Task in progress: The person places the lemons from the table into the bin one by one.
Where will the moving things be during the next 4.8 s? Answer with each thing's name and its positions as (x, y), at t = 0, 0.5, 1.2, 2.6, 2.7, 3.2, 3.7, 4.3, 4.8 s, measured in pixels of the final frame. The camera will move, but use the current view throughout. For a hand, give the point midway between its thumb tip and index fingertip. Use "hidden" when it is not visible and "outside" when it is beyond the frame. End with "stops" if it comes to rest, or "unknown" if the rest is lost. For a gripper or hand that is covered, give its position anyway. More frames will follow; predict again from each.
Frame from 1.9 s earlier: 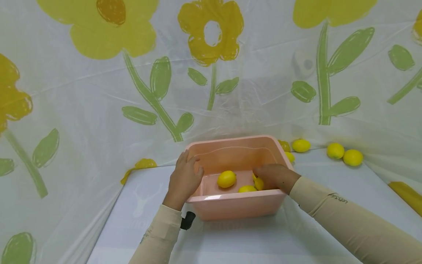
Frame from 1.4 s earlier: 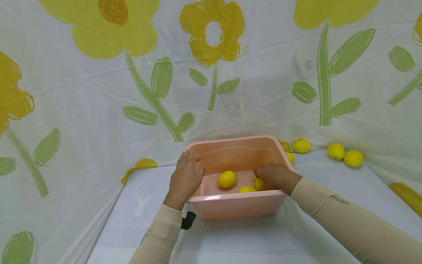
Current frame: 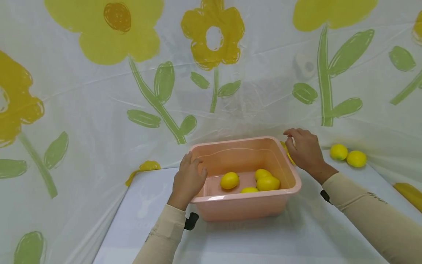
yellow lemon: (291, 158) (291, 158) hidden hidden (294, 165) (296, 169) (299, 168) (307, 159) (308, 152)
right hand: (286, 138) (294, 149) (281, 157) unknown

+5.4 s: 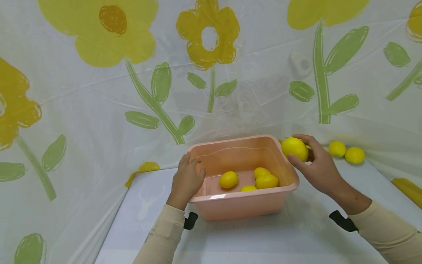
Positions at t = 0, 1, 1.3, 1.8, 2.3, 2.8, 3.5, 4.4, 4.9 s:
yellow lemon: (295, 150) (272, 157) (264, 160) (260, 164) (259, 167) (258, 169) (256, 171) (252, 170) (252, 167)
right hand: (290, 147) (266, 156) (259, 158) (254, 162) (251, 168) (250, 169) (248, 173) (245, 170) (245, 167)

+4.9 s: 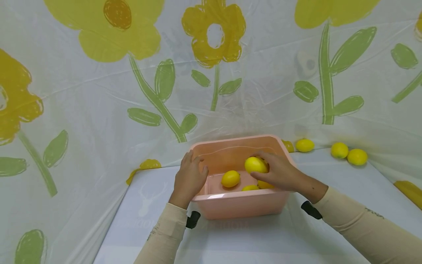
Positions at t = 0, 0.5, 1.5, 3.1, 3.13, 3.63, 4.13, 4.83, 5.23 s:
yellow lemon: (256, 166) (256, 167) (252, 169) (259, 180) (259, 179) (259, 176) (258, 181) (259, 182) (264, 182)
right hand: (249, 167) (249, 167) (245, 171) (255, 184) (255, 183) (256, 180) (252, 183) (253, 186) (252, 176)

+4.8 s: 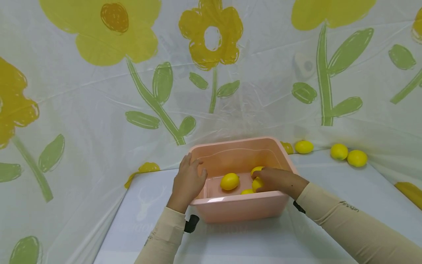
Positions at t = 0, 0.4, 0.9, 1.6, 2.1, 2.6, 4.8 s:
right hand: (252, 188) (251, 179) (259, 162) (303, 158) (331, 159) (342, 162) unknown

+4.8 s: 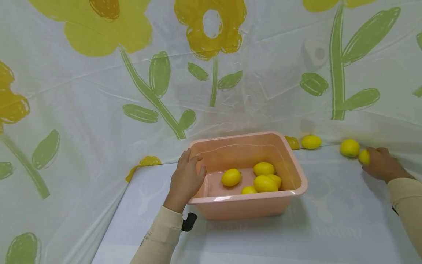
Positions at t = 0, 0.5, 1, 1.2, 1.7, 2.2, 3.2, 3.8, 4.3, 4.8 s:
yellow lemon: hidden (364, 159) (362, 165) (361, 168) (362, 174) (361, 178) (339, 173) (324, 169) (314, 168) (301, 167)

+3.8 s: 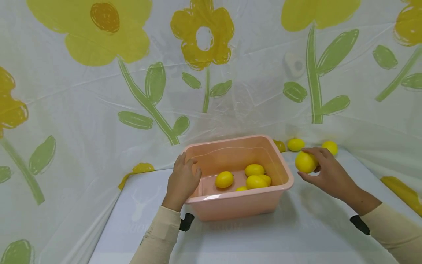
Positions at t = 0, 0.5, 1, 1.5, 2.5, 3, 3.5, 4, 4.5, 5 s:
yellow lemon: (306, 162) (297, 159) (287, 158) (276, 158) (259, 155) (256, 156) (255, 163) (254, 169) stops
right hand: (300, 163) (292, 162) (282, 161) (271, 162) (254, 158) (250, 159) (249, 165) (248, 171) stops

